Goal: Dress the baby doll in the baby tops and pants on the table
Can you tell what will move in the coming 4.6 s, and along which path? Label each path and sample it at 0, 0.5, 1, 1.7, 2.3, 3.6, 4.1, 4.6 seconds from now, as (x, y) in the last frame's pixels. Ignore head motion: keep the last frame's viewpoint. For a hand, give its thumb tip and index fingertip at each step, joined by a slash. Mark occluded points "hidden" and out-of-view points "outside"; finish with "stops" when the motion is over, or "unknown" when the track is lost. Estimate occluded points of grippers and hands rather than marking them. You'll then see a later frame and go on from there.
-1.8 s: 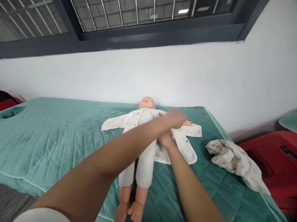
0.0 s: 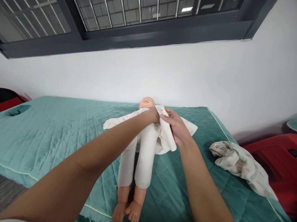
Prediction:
baby doll: hidden (138, 144) (138, 144) (138, 144) (138, 144) (143, 141) (146, 132) (145, 133)
white printed baby top: (160, 126) (141, 131) (143, 126) (139, 129) (141, 128) (144, 129) (147, 121) (145, 120)
right hand: (161, 115)/(162, 111) (145, 129)/(139, 119) (138, 134)/(125, 126) (139, 127)/(135, 123) (154, 152)/(157, 140) (161, 120)/(153, 123) (157, 116)/(158, 116) (174, 114)/(171, 114)

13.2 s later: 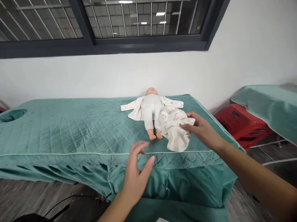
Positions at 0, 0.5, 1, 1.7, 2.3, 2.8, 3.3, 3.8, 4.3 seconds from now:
white printed baby pants: (174, 127) (146, 127) (148, 121) (153, 121) (145, 119) (150, 127) (147, 131) (144, 132) (151, 129)
left hand: (152, 161)/(150, 147) (142, 127)/(140, 115) (128, 100)/(132, 98) (162, 107)/(156, 95) (148, 103)/(140, 109) (138, 104)/(131, 108) (150, 118)/(148, 118) (144, 104)/(151, 109) (152, 112)/(157, 111)
right hand: (180, 124)/(182, 120) (148, 124)/(148, 123) (163, 99)/(158, 101) unknown

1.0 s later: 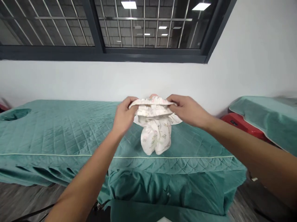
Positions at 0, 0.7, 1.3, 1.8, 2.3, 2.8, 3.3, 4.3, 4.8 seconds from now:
white printed baby pants: (155, 125) (162, 125) (155, 124) (161, 131) (154, 134) (149, 136) (157, 133) (157, 131) (154, 142)
left hand: (138, 106)/(141, 104) (170, 113)/(166, 102) (160, 109)/(152, 114) (152, 110)/(144, 112) (158, 123)/(155, 122) (150, 110)/(156, 114) (159, 117)/(162, 116) (167, 118)/(168, 118) (165, 131)/(161, 132)

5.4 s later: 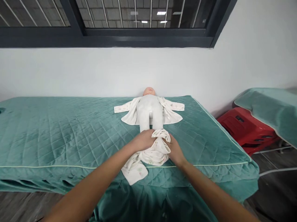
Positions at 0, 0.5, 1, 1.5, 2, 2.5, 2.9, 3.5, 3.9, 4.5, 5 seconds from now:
white printed baby pants: (150, 154) (146, 138) (147, 130) (143, 126) (144, 127) (145, 125) (144, 127) (145, 124) (146, 124) (146, 123) (150, 128)
left hand: (162, 138)/(162, 137) (153, 125)/(154, 122) (151, 116)/(151, 114) (146, 113)/(145, 113) (148, 116)/(149, 114) (146, 113)/(145, 113) (143, 108)/(143, 111) (146, 113)/(146, 110) (145, 111)/(145, 111) (145, 114)/(146, 113) (147, 116)/(147, 115)
right hand: (161, 136)/(160, 136) (163, 128)/(164, 126) (162, 115)/(163, 114) (146, 109)/(149, 112) (146, 114)/(153, 113) (147, 108)/(152, 111) (144, 116)/(145, 118) (144, 111)/(145, 113) (145, 114)/(146, 115) (144, 112)/(144, 115) (147, 120)/(145, 120)

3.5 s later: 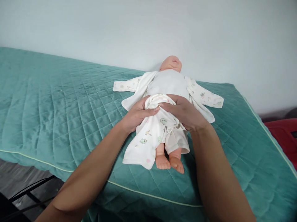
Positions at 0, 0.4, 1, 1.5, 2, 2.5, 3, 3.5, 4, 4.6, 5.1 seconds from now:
white printed baby pants: (155, 128) (157, 128) (159, 127) (163, 140) (180, 166) (166, 164) (171, 159) (161, 141) (164, 134) (168, 134) (168, 137)
left hand: (162, 109)/(162, 102) (160, 104)/(161, 102) (160, 111)/(162, 106) (165, 120)/(162, 113) (186, 202)/(176, 189) (151, 175)/(145, 170) (154, 159)/(148, 155) (139, 120)/(142, 115) (147, 110)/(151, 105) (158, 93)/(157, 96) (169, 116)/(167, 116)
right hand: (159, 106)/(161, 107) (160, 110)/(160, 110) (159, 108)/(157, 110) (161, 124)/(157, 120) (170, 137)/(161, 137) (163, 148)/(166, 144) (165, 146)/(163, 144) (165, 137)/(157, 129) (165, 120)/(164, 119) (175, 111)/(173, 109) (178, 101)/(179, 110)

